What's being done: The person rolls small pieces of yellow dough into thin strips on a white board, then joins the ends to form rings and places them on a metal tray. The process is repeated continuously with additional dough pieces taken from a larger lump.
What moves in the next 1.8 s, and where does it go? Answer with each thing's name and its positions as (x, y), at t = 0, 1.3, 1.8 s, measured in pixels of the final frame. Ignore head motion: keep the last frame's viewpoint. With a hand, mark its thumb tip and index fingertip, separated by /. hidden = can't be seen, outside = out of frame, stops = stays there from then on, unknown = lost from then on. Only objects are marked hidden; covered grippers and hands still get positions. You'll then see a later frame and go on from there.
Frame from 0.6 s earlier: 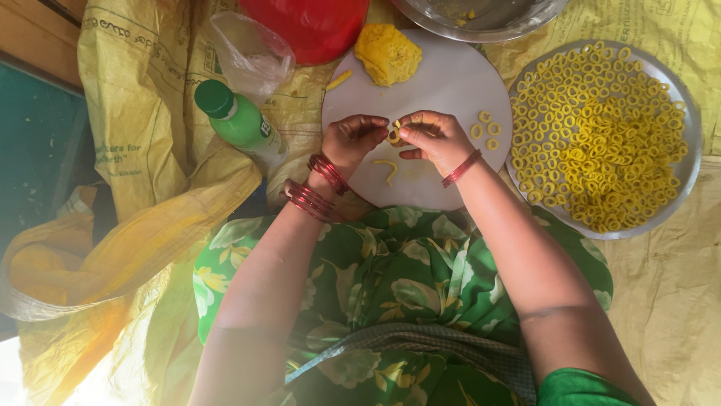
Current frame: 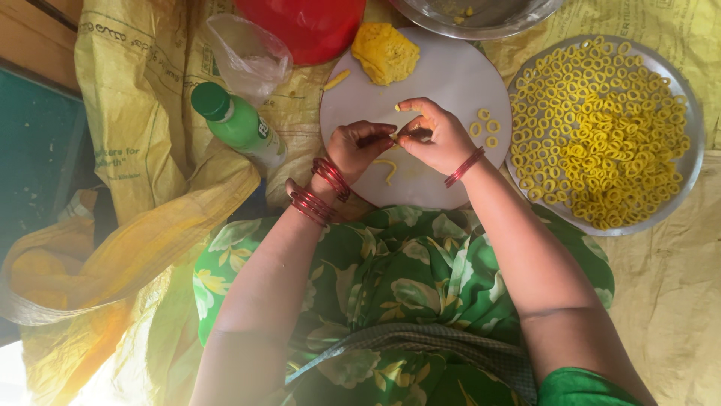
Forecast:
left hand: (390, 143)/(393, 131) (389, 138)/(390, 138) (381, 130)/(388, 136)
right hand: (401, 141)/(398, 109) (411, 129)/(408, 102) (400, 139)/(402, 105)

